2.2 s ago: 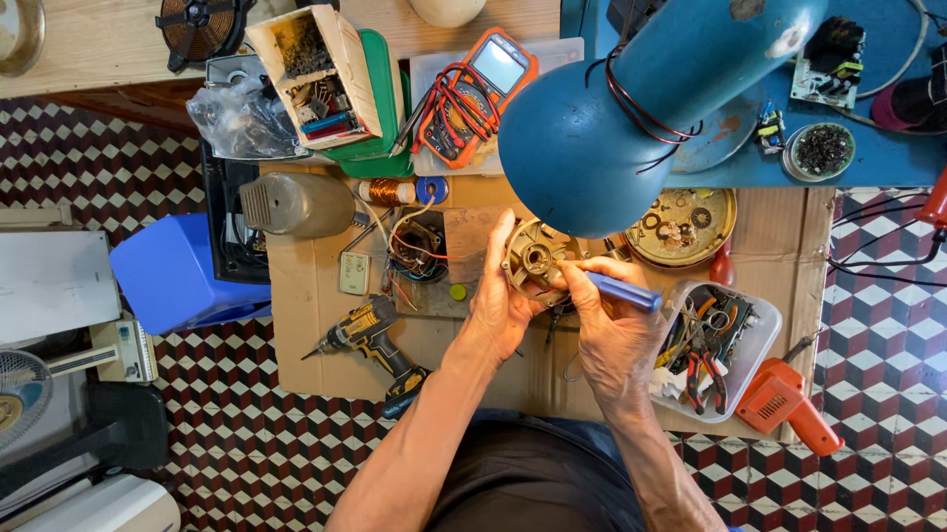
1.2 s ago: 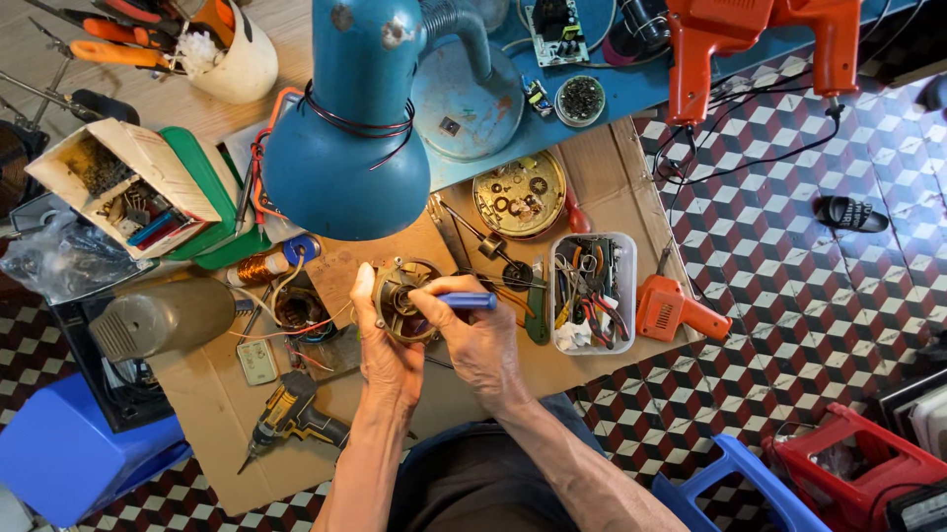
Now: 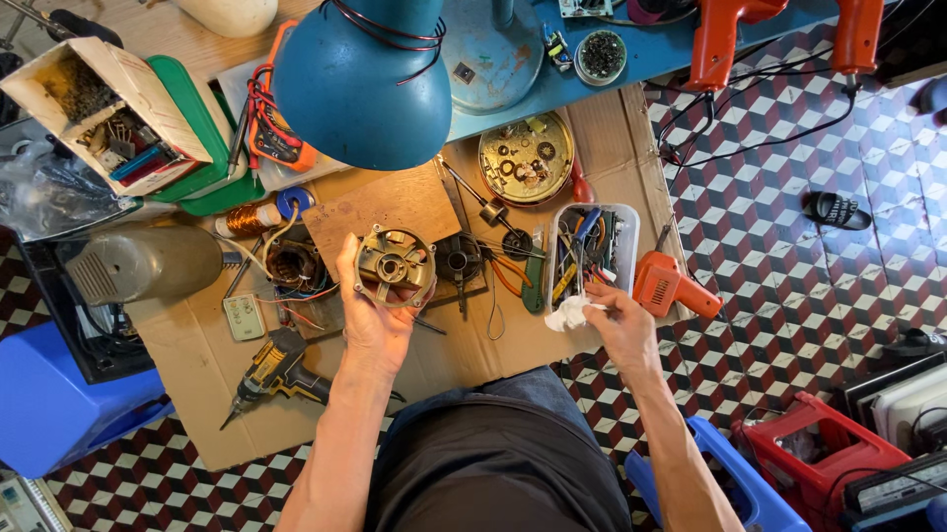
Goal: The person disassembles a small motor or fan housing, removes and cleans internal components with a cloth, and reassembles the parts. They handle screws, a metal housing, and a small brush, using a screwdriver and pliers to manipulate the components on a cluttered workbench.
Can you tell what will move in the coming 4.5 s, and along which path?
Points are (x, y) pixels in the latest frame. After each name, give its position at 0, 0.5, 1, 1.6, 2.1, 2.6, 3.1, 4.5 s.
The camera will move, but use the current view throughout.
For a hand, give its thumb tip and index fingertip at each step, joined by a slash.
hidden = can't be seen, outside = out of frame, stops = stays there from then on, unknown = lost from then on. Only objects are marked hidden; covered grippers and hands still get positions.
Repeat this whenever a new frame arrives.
round metal motor housing: (392, 267) (405, 273) (411, 276) (391, 258) (392, 265) (393, 260) (396, 275) (367, 261)
crumpled white cloth: (570, 312) (430, 282) (386, 290) (425, 309) (394, 318) (415, 319) (463, 314) (536, 280)
left hand: (347, 240)/(400, 240) (357, 247)/(411, 244) (366, 247)/(408, 250) (374, 254)/(360, 220) (362, 241)/(387, 244) (385, 249)/(371, 230) (438, 297)/(359, 220) (309, 254)/(362, 234)
right hand: (588, 309)/(591, 305) (417, 271)/(422, 256) (410, 289)/(391, 274) (418, 265)/(413, 272) (402, 293)/(401, 258) (416, 282)/(411, 268) (463, 265)/(445, 264) (547, 272)/(536, 255)

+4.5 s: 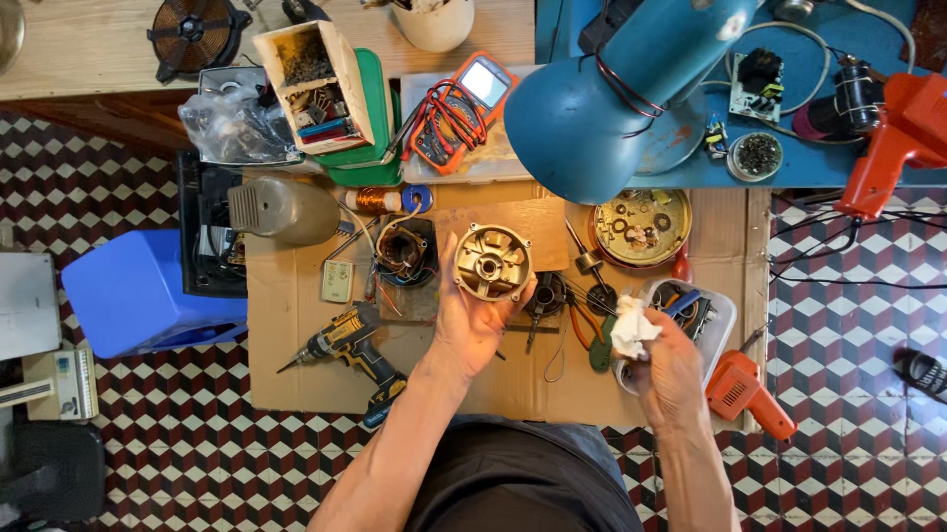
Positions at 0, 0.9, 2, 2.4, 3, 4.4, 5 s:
round metal motor housing: (493, 263) (472, 251) (500, 254) (521, 238) (503, 246) (458, 244) (453, 251)
crumpled white cloth: (632, 328) (672, 345) stops
left hand: (450, 241)/(494, 239) (511, 260)/(448, 205) (457, 233)/(507, 226) (483, 276)/(489, 239) (461, 275)/(452, 256) (430, 247)/(449, 240) (437, 260)/(454, 259)
right hand: (640, 325)/(631, 307) (672, 349)/(699, 323) (476, 294)/(533, 217) (562, 250)/(546, 229) (484, 277)/(529, 208) (591, 299)/(635, 255) (585, 310)/(620, 269)

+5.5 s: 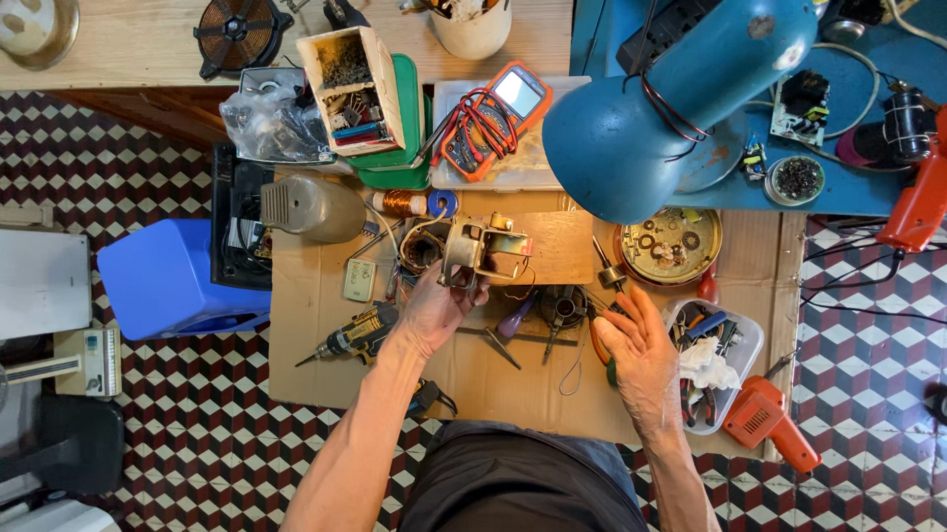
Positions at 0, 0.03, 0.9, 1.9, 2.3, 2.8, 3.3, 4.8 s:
round metal motor housing: (482, 251) (483, 251) (479, 236) (420, 212) (413, 252) (508, 250) (528, 257) (524, 256)
rectangular wooden block: (534, 248) (534, 248) (534, 248) (527, 250) (535, 252) (734, 309) (742, 270) (809, 299)
left hand: (463, 257)/(478, 258) (463, 257)/(478, 258) (445, 241)/(467, 245) (390, 224)/(418, 223) (386, 264)/(412, 262) (471, 249)/(486, 253) (518, 264)/(507, 245) (772, 251)/(775, 217)
right hand: (603, 323)/(636, 287) (602, 324)/(635, 288) (588, 325)/(614, 292) (594, 268)/(608, 256) (588, 261)/(578, 256) (783, 352)/(778, 349) (760, 284)/(786, 299) (808, 337)/(816, 341)

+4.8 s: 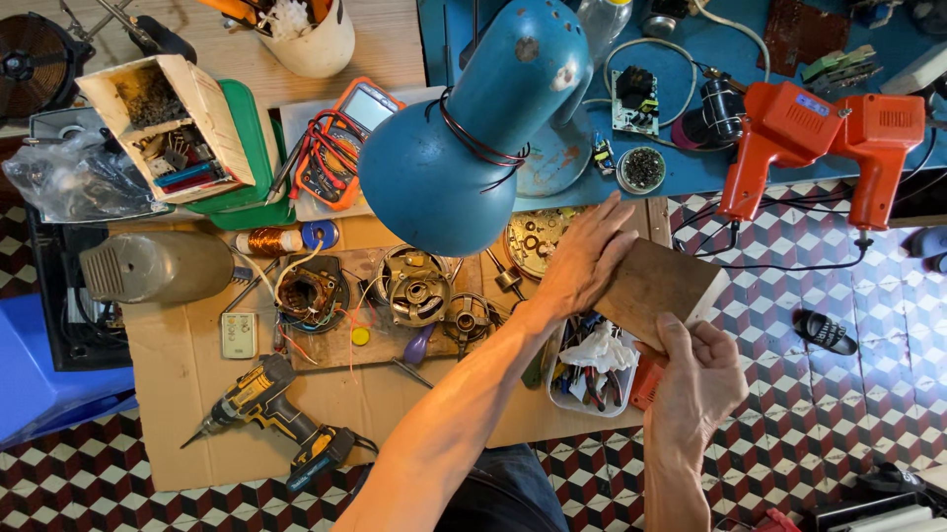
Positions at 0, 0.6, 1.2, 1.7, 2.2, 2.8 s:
round metal motor housing: (414, 287) (414, 287) (318, 287) (387, 298) (406, 282) (413, 294)
crumpled white cloth: (599, 352) (599, 352) (599, 352) (599, 352) (599, 348) (616, 455)
rectangular wooden block: (656, 293) (636, 329) (512, 307) (422, 284) stops
left hand: (629, 241)/(627, 206) (498, 315)/(472, 247) (358, 312)/(269, 253) (425, 321)/(375, 264) (452, 315)/(384, 238) (457, 330)/(542, 322)
right hand: (669, 319)/(678, 319) (689, 368)/(686, 367) (579, 327)/(570, 309) (491, 314)/(495, 285) (612, 350)/(627, 331) (608, 427)/(623, 410)

